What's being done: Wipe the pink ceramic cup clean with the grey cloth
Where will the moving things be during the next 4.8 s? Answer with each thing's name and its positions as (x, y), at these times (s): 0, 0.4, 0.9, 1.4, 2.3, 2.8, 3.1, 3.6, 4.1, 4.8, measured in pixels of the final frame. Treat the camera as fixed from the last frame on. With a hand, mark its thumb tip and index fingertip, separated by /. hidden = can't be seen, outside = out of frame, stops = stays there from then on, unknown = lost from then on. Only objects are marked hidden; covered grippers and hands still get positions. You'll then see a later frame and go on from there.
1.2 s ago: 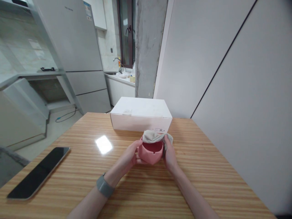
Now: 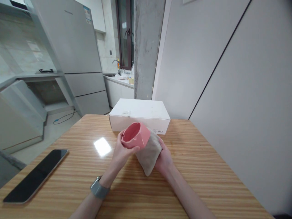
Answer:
pink ceramic cup: (136, 136) (147, 143) (133, 135) (134, 136) (182, 145) (190, 145) stops
grey cloth: (150, 153) (150, 164) (152, 150) (201, 190) (209, 193) (214, 192) stops
left hand: (141, 146)/(129, 131) (153, 158)/(137, 132) (140, 144)/(124, 130) (139, 142)/(126, 133) (191, 158)/(177, 136) (199, 158)/(185, 136) (200, 159)/(187, 137) (154, 166)/(156, 165) (138, 177)/(137, 184) (138, 179)/(136, 186)
right hand: (158, 137)/(147, 136) (159, 137)/(146, 137) (166, 137)/(154, 137) (202, 161)/(190, 165) (190, 186)/(189, 165) (196, 185)/(194, 165) (200, 180)/(197, 165) (169, 175)/(166, 179) (151, 179)/(151, 187) (151, 180)/(151, 190)

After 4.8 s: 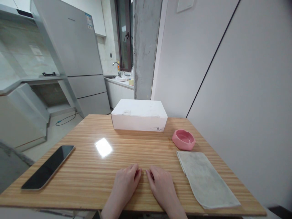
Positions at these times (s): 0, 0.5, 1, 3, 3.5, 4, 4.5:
pink ceramic cup: (183, 140) (183, 140) (183, 140) hidden (115, 134) stops
grey cloth: (205, 179) (205, 179) (205, 179) (205, 179) (201, 179) (179, 179) (102, 179)
right hand: (150, 171)/(150, 179) (150, 171)/(150, 179) (150, 171)/(150, 179) (158, 172)/(157, 180) (206, 161)/(211, 160) (187, 166)/(186, 165) (169, 165)/(168, 165)

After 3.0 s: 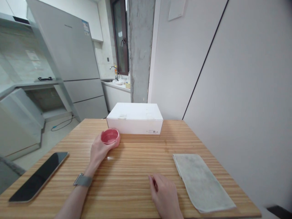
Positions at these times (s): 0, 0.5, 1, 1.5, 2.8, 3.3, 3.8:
grey cloth: (202, 182) (197, 181) (173, 183) (96, 187) (84, 183) stops
right hand: (153, 176)/(153, 185) (201, 163)/(206, 162) (181, 169)/(180, 168) (164, 169)/(163, 169) (148, 176)/(149, 184) stops

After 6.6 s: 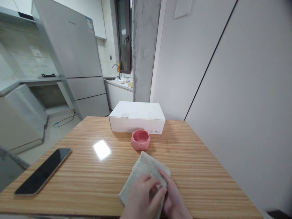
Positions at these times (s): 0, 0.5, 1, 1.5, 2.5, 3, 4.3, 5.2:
pink ceramic cup: (141, 140) (141, 139) (147, 143) (142, 150) (139, 151) (141, 150) (142, 151) (144, 151)
grey cloth: (144, 179) (172, 158) (157, 133) (148, 142) (146, 149) (147, 147) (149, 148) (150, 147)
left hand: (159, 183)/(160, 181) (147, 144)/(141, 132) (139, 135)/(143, 133) (138, 135)/(147, 137) (137, 133)/(148, 141) (140, 136)/(147, 141) (140, 135)/(149, 141) (141, 138)/(150, 143)

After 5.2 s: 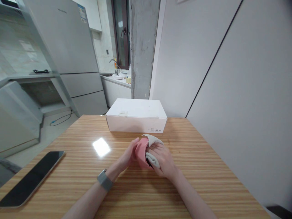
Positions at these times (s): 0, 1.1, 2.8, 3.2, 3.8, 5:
pink ceramic cup: (144, 153) (142, 157) (144, 155) (146, 155) (142, 160) (148, 153)
grey cloth: (152, 151) (150, 154) (152, 153) (154, 152) (151, 157) (157, 150)
left hand: (141, 139)/(151, 144) (141, 137)/(150, 144) (141, 140)/(148, 145) (143, 142)/(150, 142) (144, 142)/(149, 147) (145, 146)/(152, 147)
right hand: (149, 163)/(142, 154) (147, 168)/(139, 158) (148, 166)/(142, 159) (151, 161)/(146, 160) (147, 171)/(140, 161) (154, 158)/(150, 160)

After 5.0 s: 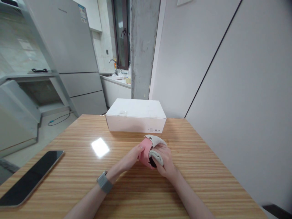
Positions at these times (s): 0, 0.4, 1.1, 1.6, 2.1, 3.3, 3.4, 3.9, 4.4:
pink ceramic cup: (148, 153) (142, 157) (148, 153) (146, 155) (144, 155) (149, 150) (150, 150) (146, 143) (147, 152)
grey cloth: (156, 150) (151, 155) (156, 150) (154, 151) (153, 153) (157, 149) (159, 148) (167, 141) (155, 139)
left hand: (144, 145)/(152, 146) (142, 139)/(151, 145) (145, 147)/(147, 145) (143, 142)/(150, 143) (141, 139)/(149, 143) unknown
right hand: (154, 157)/(149, 159) (147, 168)/(141, 160) (152, 160)/(146, 156) (152, 160)/(145, 157) (150, 164)/(144, 159) (153, 156)/(149, 158) (155, 153)/(151, 155) (176, 134)/(172, 133) (157, 140)/(152, 138)

